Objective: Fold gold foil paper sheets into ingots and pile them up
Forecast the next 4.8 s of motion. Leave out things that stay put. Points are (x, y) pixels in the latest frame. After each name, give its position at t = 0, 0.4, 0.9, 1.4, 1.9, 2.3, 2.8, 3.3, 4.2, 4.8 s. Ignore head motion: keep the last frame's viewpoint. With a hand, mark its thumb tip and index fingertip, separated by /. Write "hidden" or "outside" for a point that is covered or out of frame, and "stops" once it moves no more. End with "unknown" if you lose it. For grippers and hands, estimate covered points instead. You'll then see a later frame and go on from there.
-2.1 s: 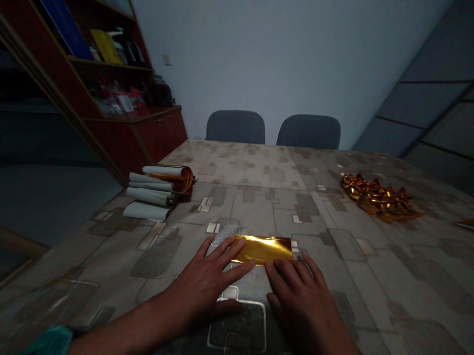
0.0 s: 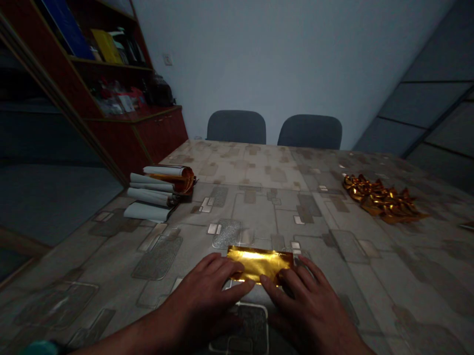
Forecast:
gold foil paper sheet: (259, 265) (260, 267) (259, 267) (257, 266) (255, 247) (258, 239) (260, 235) (254, 228) (257, 233) (255, 235)
left hand: (233, 312)/(255, 286) (242, 284)/(241, 286) (239, 261)/(252, 243) (240, 258)/(252, 236) (241, 244)/(235, 215) (242, 237)/(234, 214) (246, 239)/(237, 220) (240, 231)/(231, 218) (242, 236)/(230, 211) (243, 237)/(230, 210)
right hand: (265, 308)/(260, 279) (285, 289)/(281, 293) (279, 269)/(276, 254) (279, 265)/(277, 261) (276, 244)/(276, 225) (265, 250)/(266, 251) (265, 245)/(269, 249) (278, 238)/(275, 229) (275, 243)/(277, 226) (274, 245)/(274, 228)

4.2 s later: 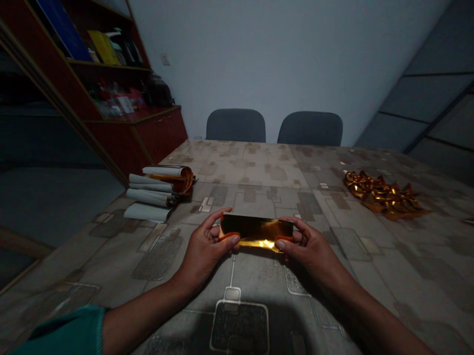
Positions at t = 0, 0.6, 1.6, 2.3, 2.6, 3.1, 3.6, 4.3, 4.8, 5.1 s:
gold foil paper sheet: (257, 232) (255, 233) (249, 227) (255, 233) (258, 231) (257, 231) (256, 233) (259, 248) (261, 254) (263, 262)
left hand: (242, 235)/(230, 210) (243, 236)/(230, 209) (244, 239)/(237, 231) (248, 242)/(241, 236) (246, 237)/(240, 234) (249, 241)/(244, 239) (244, 238)/(232, 224) (247, 254)/(238, 225) (249, 267)/(251, 270) (255, 275)/(255, 269)
right hand: (275, 242)/(277, 224) (274, 244)/(274, 226) (274, 239)/(274, 223) (269, 245)/(268, 229) (274, 240)/(278, 230) (266, 256)/(256, 252) (282, 245)/(273, 250) (262, 258)/(263, 265) (270, 273)/(267, 273) (262, 281)/(260, 286)

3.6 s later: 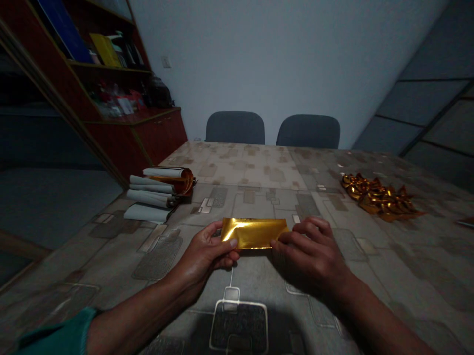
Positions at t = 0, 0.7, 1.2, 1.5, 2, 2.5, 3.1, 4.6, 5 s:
gold foil paper sheet: (256, 234) (258, 248) (260, 255) (262, 262) (258, 261) (259, 264) (260, 264) (263, 264) (265, 264)
left hand: (243, 239)/(232, 225) (246, 255)/(238, 226) (249, 268)/(250, 270) (254, 275)/(254, 270) (243, 265)/(249, 250) (247, 259)/(254, 244) (246, 269)/(247, 279) (246, 310)/(264, 276) (246, 306)/(264, 275)
right hand: (280, 245)/(272, 251) (261, 258)/(262, 265) (269, 273)/(266, 274) (261, 282)/(258, 286) (267, 271)/(267, 282) (263, 262)/(272, 277) (266, 264)/(271, 275) (267, 272)/(269, 283) (271, 279)/(266, 281)

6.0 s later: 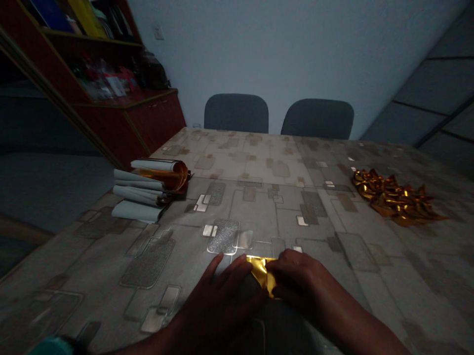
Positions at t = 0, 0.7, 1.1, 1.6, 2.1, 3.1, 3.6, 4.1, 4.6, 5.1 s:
gold foil paper sheet: (267, 274) (268, 273) (268, 272) (267, 271) (268, 272) (267, 269) (264, 268) (271, 270) (273, 266) (274, 267)
left hand: (238, 312)/(268, 293) (235, 310)/(268, 288) (233, 311)/(268, 286) (235, 310)/(266, 284) (238, 311)/(265, 283) (237, 312)/(265, 282) (236, 311)/(271, 287) (234, 307)/(268, 285) stops
right hand: (276, 287)/(267, 282) (275, 283)/(274, 290) (278, 284)/(265, 282) (279, 281)/(262, 270) (270, 261)/(274, 267) (265, 260)/(270, 268) (267, 254)/(271, 258) (274, 247)/(274, 253) (279, 307)/(266, 286) (291, 318)/(272, 281)

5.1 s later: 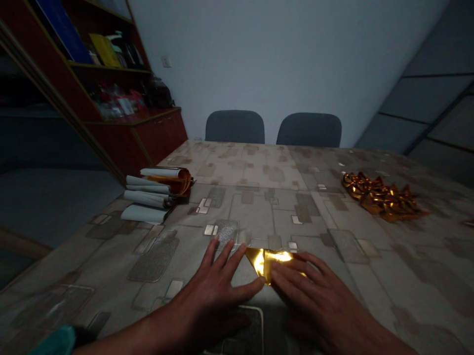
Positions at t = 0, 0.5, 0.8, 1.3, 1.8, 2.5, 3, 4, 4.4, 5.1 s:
gold foil paper sheet: (273, 264) (273, 266) (261, 248) (260, 249) (263, 255) (263, 265) (266, 270) (258, 257) (255, 251) (256, 253)
left hand: (234, 310)/(265, 280) (234, 311)/(267, 279) (227, 299)/(249, 260) (228, 297)/(249, 260) (240, 279)/(250, 257) (248, 275)/(253, 259) (248, 283)/(261, 256) (252, 272)/(252, 276) (242, 263)/(248, 267) (234, 271)/(256, 257)
right hand: (290, 312)/(270, 275) (275, 281)/(267, 244) (276, 304)/(256, 277) (287, 280)/(273, 271) (276, 250)/(270, 243) (274, 260)/(275, 266) (275, 256)/(268, 259) (270, 260)/(265, 261) (265, 281)/(254, 264) (266, 264)/(264, 270)

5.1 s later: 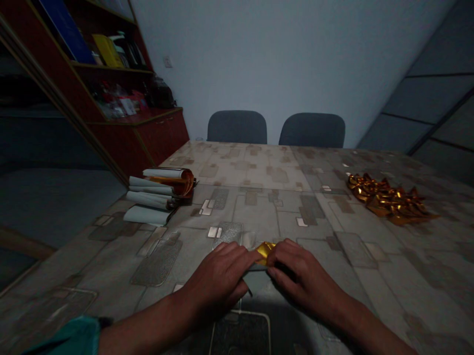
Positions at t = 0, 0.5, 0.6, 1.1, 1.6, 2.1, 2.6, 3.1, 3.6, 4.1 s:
left hand: (238, 275)/(261, 261) (239, 275)/(245, 270) (237, 267)/(244, 267) (236, 262)/(241, 264) (237, 263)/(242, 264) (236, 262)/(242, 264) (248, 269)/(255, 267) (243, 263)/(250, 260) (241, 276)/(259, 271) (210, 268)/(235, 264)
right hand: (271, 268)/(269, 274) (266, 269)/(268, 278) (267, 268)/(270, 278) (265, 266)/(270, 274) (264, 262)/(267, 269) (262, 262)/(265, 267) (258, 262)/(263, 261) (268, 267)/(266, 268) (266, 266)/(267, 269) (264, 267)/(259, 271)

